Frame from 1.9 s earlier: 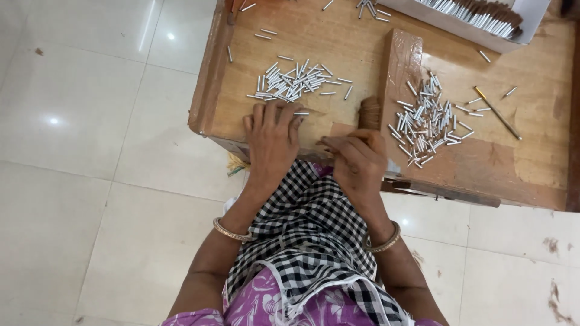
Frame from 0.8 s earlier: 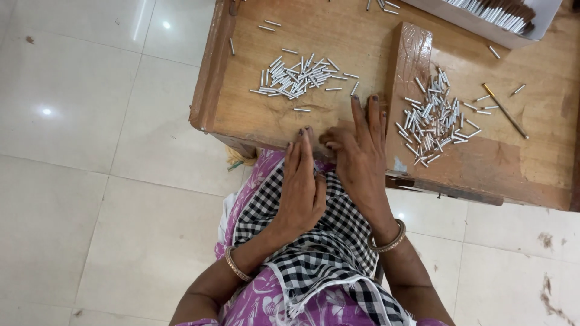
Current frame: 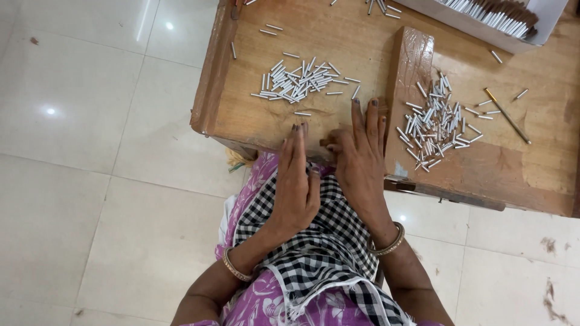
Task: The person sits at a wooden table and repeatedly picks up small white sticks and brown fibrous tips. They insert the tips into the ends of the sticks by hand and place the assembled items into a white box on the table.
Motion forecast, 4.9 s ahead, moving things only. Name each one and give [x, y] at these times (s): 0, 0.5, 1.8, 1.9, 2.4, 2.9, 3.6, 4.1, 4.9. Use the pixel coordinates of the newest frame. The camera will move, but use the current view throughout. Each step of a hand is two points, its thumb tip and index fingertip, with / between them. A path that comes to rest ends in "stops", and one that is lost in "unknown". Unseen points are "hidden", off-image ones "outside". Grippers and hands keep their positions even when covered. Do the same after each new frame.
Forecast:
small white tube: [303, 114] [303, 114] [356, 169] [359, 168] [356, 163] [354, 163] hidden hidden hidden
tuft of brown bristles: [325, 142] [336, 150] [356, 165] [357, 165] [358, 162] hidden hidden hidden hidden
left hand: [313, 171]/[300, 128] [331, 151]/[328, 153] [340, 162]/[339, 160] [341, 162]/[340, 160] [333, 157]/[336, 155] [334, 156]/[336, 157] [351, 164]/[349, 135] [348, 153]/[355, 127] [363, 153]/[360, 147]
right hand: [341, 145]/[336, 128] [351, 159]/[345, 145] [363, 166]/[361, 162] [367, 165]/[363, 161] [367, 168]/[364, 155] [368, 168]/[365, 151] [403, 158]/[414, 146] [361, 146]/[366, 141] [377, 162]/[381, 144]

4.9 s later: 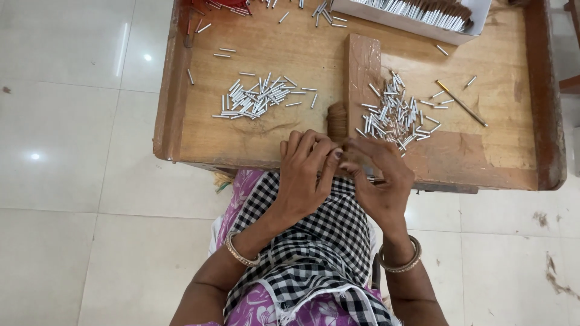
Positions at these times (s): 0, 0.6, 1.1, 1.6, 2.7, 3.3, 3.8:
small white tube: hidden hidden [342, 157] [340, 159] [336, 168] hidden hidden
left hand: [336, 154]/[333, 149] [330, 152]/[329, 147] [333, 154]/[335, 151] [330, 155]/[328, 154] [325, 161]/[329, 162] [305, 143]/[313, 135] [245, 152]/[244, 160]
right hand: [351, 162]/[351, 144] [361, 160]/[351, 153] [357, 162]/[356, 157] [365, 161]/[353, 154] [357, 167]/[348, 161] [463, 96]/[489, 78] [419, 128]/[437, 111]

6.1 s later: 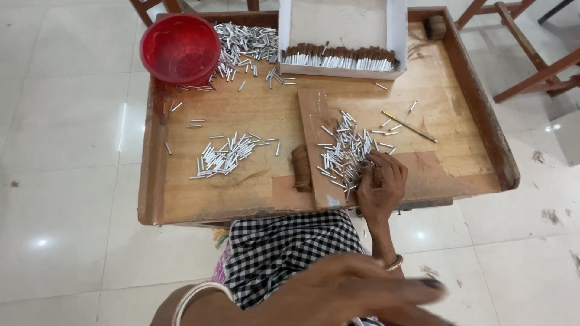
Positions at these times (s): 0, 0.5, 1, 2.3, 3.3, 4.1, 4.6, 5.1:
tuft of brown bristles: hidden hidden hidden hidden [299, 178] [293, 191] [290, 190] [301, 192]
right hand: [369, 165]/[369, 156] [368, 162]/[368, 152] [360, 162]/[362, 148] [297, 180]/[298, 173] [304, 179]/[306, 176] [311, 191]/[298, 185] [303, 189]/[294, 188] [307, 189]/[307, 189]

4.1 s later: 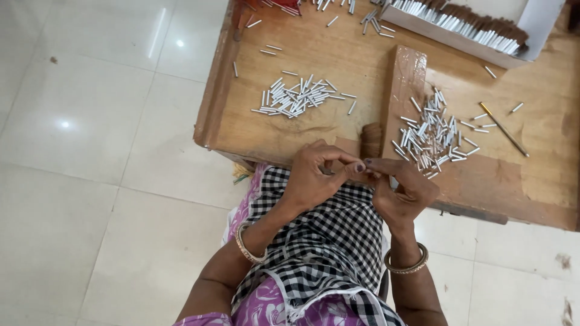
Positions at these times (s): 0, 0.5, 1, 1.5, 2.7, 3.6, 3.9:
small white tube: hidden hidden [375, 171] [372, 171] [363, 163] [368, 174] [364, 177]
tuft of brown bristles: [365, 167] [364, 164] [379, 171] [380, 173] [376, 167] [374, 176] hidden
left hand: [356, 163]/[353, 158] [290, 121]/[295, 115] [368, 167]/[367, 165] [357, 166]/[362, 163] [349, 163]/[355, 160] [350, 169]/[357, 170] [352, 171]/[359, 174]
right hand: [384, 172]/[376, 162] [377, 168]/[370, 164] [386, 170]/[388, 170] [398, 174]/[389, 168] [388, 175]/[389, 162] [382, 178]/[380, 170] [383, 180]/[377, 172]

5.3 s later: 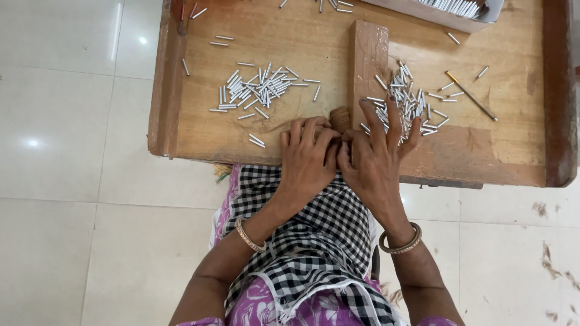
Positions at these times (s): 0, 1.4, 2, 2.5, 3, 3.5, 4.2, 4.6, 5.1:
small white tube: [256, 143] hidden [331, 170] [329, 165] [327, 165] [340, 171] [339, 174] hidden hidden
tuft of brown bristles: [342, 139] [336, 164] [338, 167] [336, 163] [333, 163] hidden hidden hidden hidden
left hand: [335, 147]/[334, 136] [270, 145]/[269, 138] [318, 165]/[319, 162] [318, 158]/[317, 157] [317, 159]/[317, 157] [327, 160]/[328, 164] [325, 168]/[328, 171] [339, 178]/[329, 139] [334, 147]/[336, 135]
right hand: [345, 146]/[350, 140] [356, 166]/[342, 160] [344, 166]/[346, 165] [349, 166]/[342, 156] [348, 169]/[336, 155] [357, 169]/[350, 162] [359, 173]/[350, 173] [353, 150]/[357, 142] [344, 150]/[347, 144]

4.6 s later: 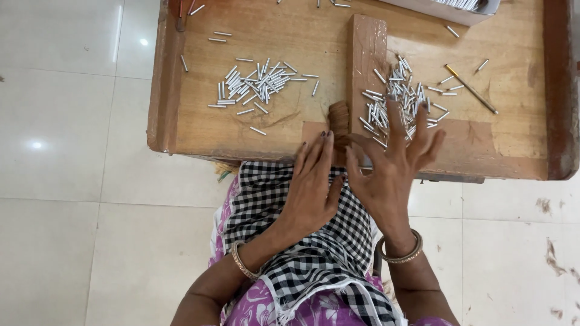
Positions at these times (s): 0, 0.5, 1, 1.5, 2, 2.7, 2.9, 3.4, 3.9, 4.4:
small white tube: [258, 130] [258, 130] [258, 130] [258, 130] [267, 133] [336, 166] [335, 163] [332, 162] [334, 168] [340, 176]
tuft of brown bristles: hidden [341, 136] [350, 150] [344, 160] [335, 158] [343, 164] [341, 163] [338, 163] hidden hidden
left hand: [340, 175]/[328, 136] [334, 144]/[336, 132] [348, 153]/[344, 146] [334, 160]/[340, 154] [260, 135]/[264, 125] [326, 164]/[325, 163] [322, 159]/[321, 157] [320, 158]/[319, 158] [323, 162]/[323, 165] [329, 171]/[330, 171]
right hand: [352, 147]/[356, 139] [344, 147]/[346, 141] [356, 152]/[362, 151] [366, 156]/[357, 153] [357, 164]/[344, 155] [356, 165]/[351, 161] [359, 163]/[349, 157] [348, 168]/[339, 154] [355, 166]/[345, 164] [359, 174]/[352, 171]

